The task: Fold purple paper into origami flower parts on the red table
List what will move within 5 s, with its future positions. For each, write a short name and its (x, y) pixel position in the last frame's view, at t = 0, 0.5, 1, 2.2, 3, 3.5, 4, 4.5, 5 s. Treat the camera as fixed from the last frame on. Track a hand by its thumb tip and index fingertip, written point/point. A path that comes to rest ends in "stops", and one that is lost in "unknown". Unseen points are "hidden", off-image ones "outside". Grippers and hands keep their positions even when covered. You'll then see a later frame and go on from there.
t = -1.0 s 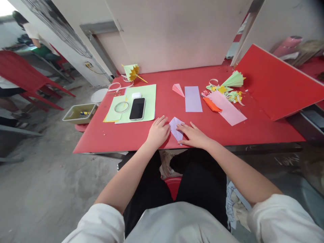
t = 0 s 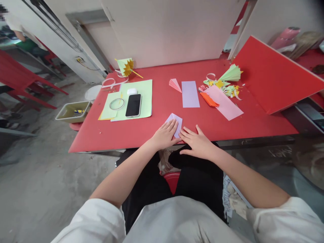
folded purple origami paper: (175, 125) (175, 124) (174, 125) (175, 124) (177, 125) (181, 134) (180, 128) stops
left hand: (181, 139)/(178, 123) (182, 140)/(178, 123) (181, 148)/(178, 129) (177, 129)/(178, 125) (176, 125)/(176, 116) (180, 133)/(178, 122) (179, 137)/(160, 121) (185, 140)/(160, 124) (188, 144)/(162, 125)
right hand: (179, 150)/(177, 133) (180, 130)/(178, 124) (179, 131)/(178, 122) (178, 132)/(178, 126) (178, 149)/(178, 147) (180, 147)/(178, 150) (182, 146)/(181, 140) (189, 146)/(193, 134) (189, 148)/(186, 136)

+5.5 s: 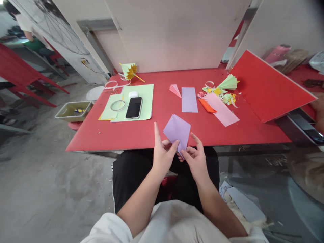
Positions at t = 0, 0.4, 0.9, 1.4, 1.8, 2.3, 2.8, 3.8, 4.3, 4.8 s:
folded purple origami paper: (177, 132) (175, 133) (167, 132) (173, 132) (177, 139) (182, 140) (179, 140) (172, 140) (178, 147) (180, 160)
left hand: (178, 141)/(153, 126) (179, 141)/(153, 127) (174, 136)/(149, 126) (178, 140)/(151, 127) (175, 140)/(151, 123) (182, 143)/(156, 128) (185, 148)/(187, 143) (168, 137)/(170, 132) (173, 140)/(181, 142) (183, 155)/(181, 162)
right hand: (182, 150)/(191, 134) (178, 152)/(189, 134) (180, 151)/(187, 135) (176, 154)/(180, 138) (176, 155)/(176, 156) (179, 153)/(176, 151) (177, 154)/(175, 156) (180, 152)/(186, 160) (184, 155)/(181, 153) (182, 147)/(181, 148)

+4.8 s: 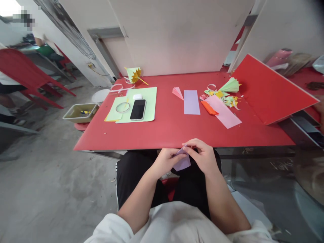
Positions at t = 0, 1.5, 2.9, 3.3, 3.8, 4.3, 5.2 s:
folded purple origami paper: (182, 159) (182, 151) (180, 145) (184, 149) (185, 152) (177, 142) (174, 118)
left hand: (186, 155)/(183, 162) (177, 148)/(178, 152) (175, 147)/(161, 131) (182, 152)/(168, 133) (183, 161)/(175, 136) (167, 150)/(164, 132) (164, 119)/(167, 119)
right hand: (185, 147)/(184, 148) (186, 148)/(187, 148) (194, 147)/(189, 143) (187, 147)/(191, 133) (186, 146)/(183, 146) (181, 135)/(180, 133) (181, 115)/(179, 113)

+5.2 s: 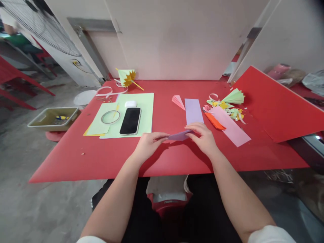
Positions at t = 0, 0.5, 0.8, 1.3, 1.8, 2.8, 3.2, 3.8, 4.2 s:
folded purple origami paper: (179, 136) (177, 137) (174, 142) (175, 140) (180, 134) (175, 141) (168, 133) (171, 129) (178, 131)
left hand: (166, 138)/(169, 136) (177, 154)/(182, 150) (169, 147)/(176, 142) (168, 142)/(170, 141) (169, 140)/(171, 136) (169, 137)/(167, 127) (172, 141)/(170, 136) (176, 147)/(177, 142) (178, 149)/(178, 142)
right hand: (187, 133)/(185, 130) (188, 137)/(183, 139) (183, 143)/(179, 143) (184, 142)/(178, 143) (186, 137)/(183, 136) (188, 133)/(188, 124) (182, 138)/(181, 133) (178, 141)/(177, 144) (177, 142)/(178, 146)

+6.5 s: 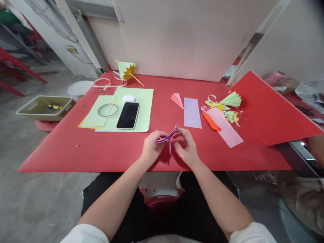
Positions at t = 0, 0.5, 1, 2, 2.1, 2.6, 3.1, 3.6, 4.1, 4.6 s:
folded purple origami paper: (169, 138) (167, 147) (166, 147) (166, 143) (166, 142) (165, 137) (178, 131) (178, 135) (177, 145) (177, 146)
right hand: (175, 142)/(176, 127) (169, 150)/(173, 131) (174, 144)/(175, 132) (178, 144)/(177, 134) (177, 144)/(176, 134) (176, 141)/(173, 139) (174, 139)/(174, 137) (175, 140)/(174, 137) stops

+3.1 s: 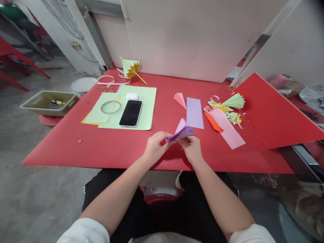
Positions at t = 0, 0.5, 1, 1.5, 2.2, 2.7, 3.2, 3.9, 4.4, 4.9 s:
folded purple origami paper: (181, 131) (181, 135) (180, 145) (180, 145) (175, 139) (174, 140) (184, 134) stops
left hand: (174, 140)/(174, 140) (171, 140)/(175, 140) (171, 140)/(175, 139) (170, 139)/(172, 136) (169, 141)/(173, 134) (168, 141)/(173, 134) (170, 139)/(174, 132) (173, 140)/(175, 134) stops

